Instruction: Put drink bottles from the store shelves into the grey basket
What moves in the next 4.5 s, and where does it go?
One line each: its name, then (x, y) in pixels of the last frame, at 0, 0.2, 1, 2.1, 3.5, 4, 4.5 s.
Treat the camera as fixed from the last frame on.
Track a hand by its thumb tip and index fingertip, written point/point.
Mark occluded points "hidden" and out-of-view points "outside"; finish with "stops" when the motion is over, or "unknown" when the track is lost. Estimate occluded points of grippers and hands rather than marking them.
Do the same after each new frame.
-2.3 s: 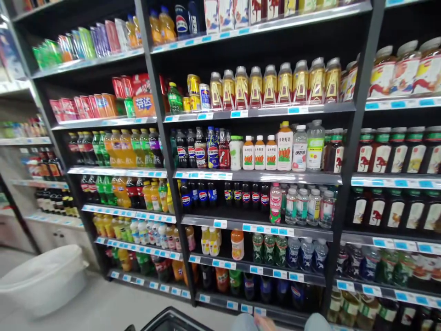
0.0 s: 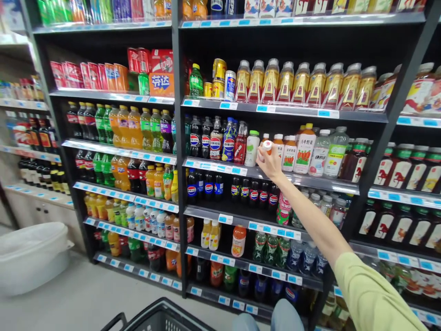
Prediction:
small carrot juice bottle with white cap: (265, 152) (272, 163) outside outside outside outside outside
right hand: (259, 155)/(257, 147) (265, 169)/(266, 159) outside/(283, 326) (296, 327)/(289, 319) (300, 327)/(291, 317) (297, 327)/(289, 318) (296, 330)/(288, 321)

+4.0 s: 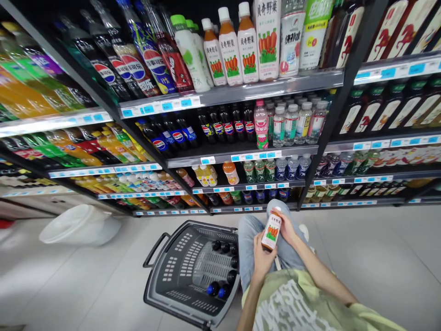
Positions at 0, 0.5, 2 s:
small carrot juice bottle with white cap: (271, 230) (270, 231) (231, 260)
left hand: (276, 246)/(266, 233) (266, 240)/(268, 233) (226, 248)/(223, 255)
right hand: (277, 212)/(273, 209) (276, 215)/(271, 211) (241, 259)/(235, 248)

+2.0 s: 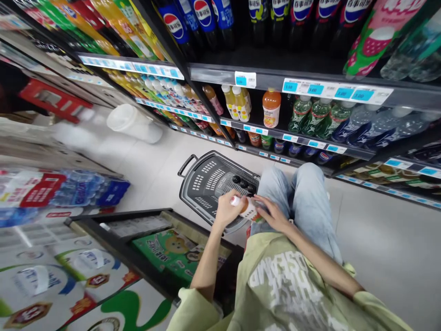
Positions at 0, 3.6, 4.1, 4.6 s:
small carrot juice bottle with white cap: (247, 208) hidden hidden (245, 197)
small carrot juice bottle with white cap: hidden hidden (299, 175) (299, 197)

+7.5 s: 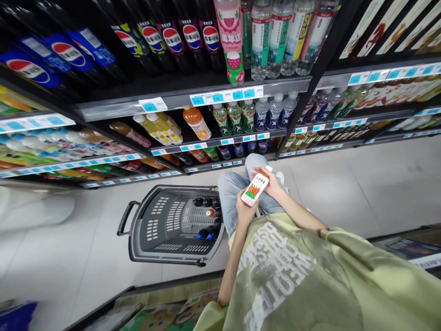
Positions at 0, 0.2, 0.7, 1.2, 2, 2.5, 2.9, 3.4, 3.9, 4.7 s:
small carrot juice bottle with white cap: (256, 188) (256, 187) (256, 187) (255, 189) (254, 190) (244, 195) (226, 227) (204, 234) (195, 228) (211, 223)
left hand: (258, 199)/(247, 190) (258, 199)/(247, 190) (258, 198)/(246, 188) (246, 196)/(244, 190) (239, 194)/(249, 193) (230, 197)/(243, 201) (211, 210)/(214, 207) (185, 226)/(185, 233) (193, 223)/(193, 226) (209, 223)/(211, 225)
right hand: (259, 167)/(258, 168) (259, 167)/(259, 168) (259, 166)/(259, 168) (256, 170)/(258, 172) (255, 170)/(254, 172) (241, 206)/(241, 195) (227, 236)/(225, 220) (225, 220)/(226, 221) (226, 220)/(227, 220) (223, 215)/(227, 217)

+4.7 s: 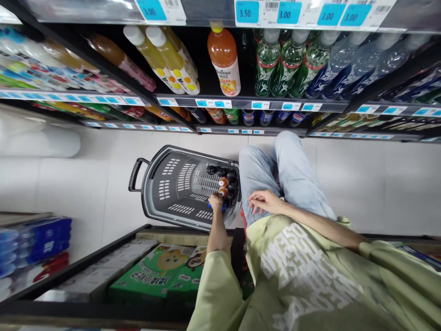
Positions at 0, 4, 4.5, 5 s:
small carrot juice bottle with white cap: (223, 193) hidden (223, 206) (223, 206)

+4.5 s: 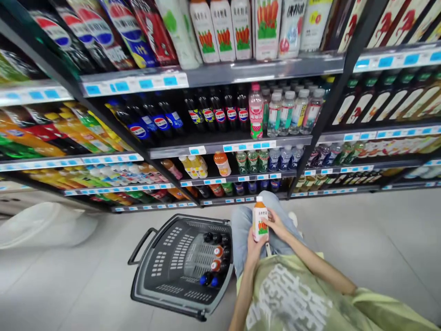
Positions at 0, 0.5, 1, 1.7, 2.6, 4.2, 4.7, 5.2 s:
small carrot juice bottle with white cap: (260, 221) (263, 221) (265, 222) (263, 223) (269, 227) (263, 256) (242, 271) (198, 266)
left hand: (267, 236)/(261, 227) (274, 242)/(263, 229) (276, 242)/(264, 226) (272, 241)/(258, 222) (273, 240)/(261, 222) (242, 231)/(248, 232) (228, 259)/(227, 264) (198, 257)/(197, 260)
right hand: (262, 220)/(263, 211) (262, 220)/(265, 211) (267, 212)/(265, 214) (264, 215)/(265, 211) (273, 205)/(269, 210) (245, 237)/(245, 236) (219, 252)/(220, 255) (230, 242)/(229, 245)

